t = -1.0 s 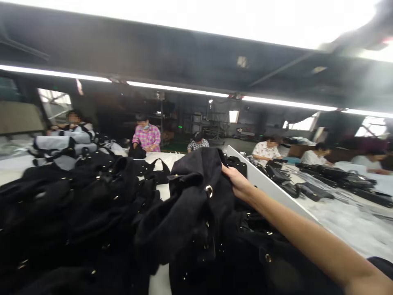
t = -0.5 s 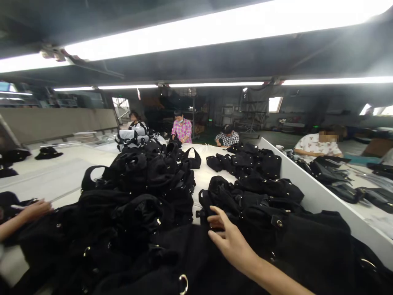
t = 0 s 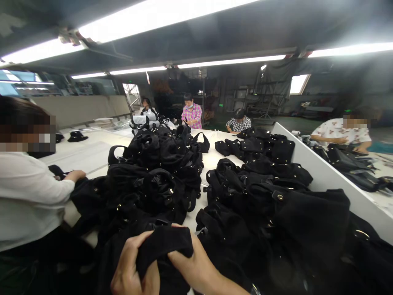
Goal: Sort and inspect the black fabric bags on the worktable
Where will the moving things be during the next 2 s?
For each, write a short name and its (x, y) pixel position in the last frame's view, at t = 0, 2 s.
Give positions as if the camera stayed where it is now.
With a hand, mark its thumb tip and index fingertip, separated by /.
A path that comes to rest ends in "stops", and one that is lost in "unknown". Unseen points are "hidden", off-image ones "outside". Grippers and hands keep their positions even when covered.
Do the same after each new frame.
black fabric bag: (161, 262) (176, 278)
left hand: (150, 246)/(155, 237) (175, 251)/(170, 244)
right hand: (166, 260)/(168, 226) outside/(256, 291)

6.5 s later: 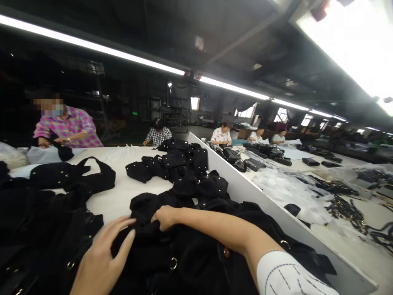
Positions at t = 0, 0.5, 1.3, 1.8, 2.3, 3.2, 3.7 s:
black fabric bag: (163, 246) (164, 231) stops
black fabric bag: (192, 185) (192, 185) (186, 186) (183, 185) (175, 182) (173, 200) (174, 193)
black fabric bag: hidden hidden hidden hidden hidden (178, 174) (175, 155)
left hand: (129, 234)/(131, 221) (168, 212)/(168, 205) (168, 211)/(168, 206) (168, 211)/(168, 206) (168, 210)/(168, 206) (163, 210)/(164, 213) (163, 212)/(166, 211)
right hand: (161, 232)/(151, 230) (183, 170)/(183, 167) (182, 179)/(184, 172) (180, 174)/(180, 174) (176, 168)/(175, 169) (184, 180)/(186, 174) (187, 137)/(188, 141)

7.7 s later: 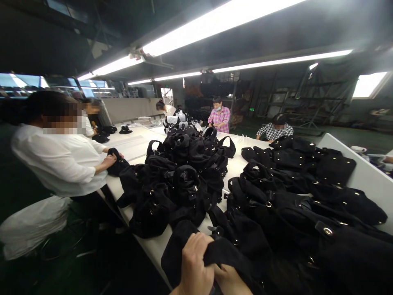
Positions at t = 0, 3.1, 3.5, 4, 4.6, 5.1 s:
black fabric bag: hidden (271, 200) (287, 194) stops
black fabric bag: hidden hidden (311, 167) (291, 178) (287, 167) (295, 145)

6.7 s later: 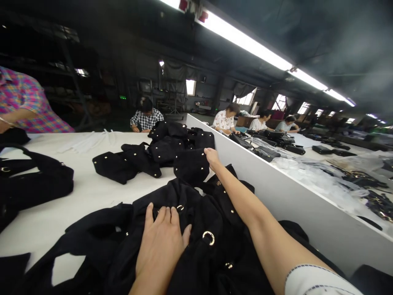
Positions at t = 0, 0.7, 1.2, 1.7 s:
black fabric bag: (192, 166) (188, 134) hidden hidden
left hand: (186, 222)/(173, 207) (182, 222)/(175, 208) (156, 251)/(160, 228) unknown
right hand: (202, 152)/(200, 156) (198, 105)/(201, 114) unknown

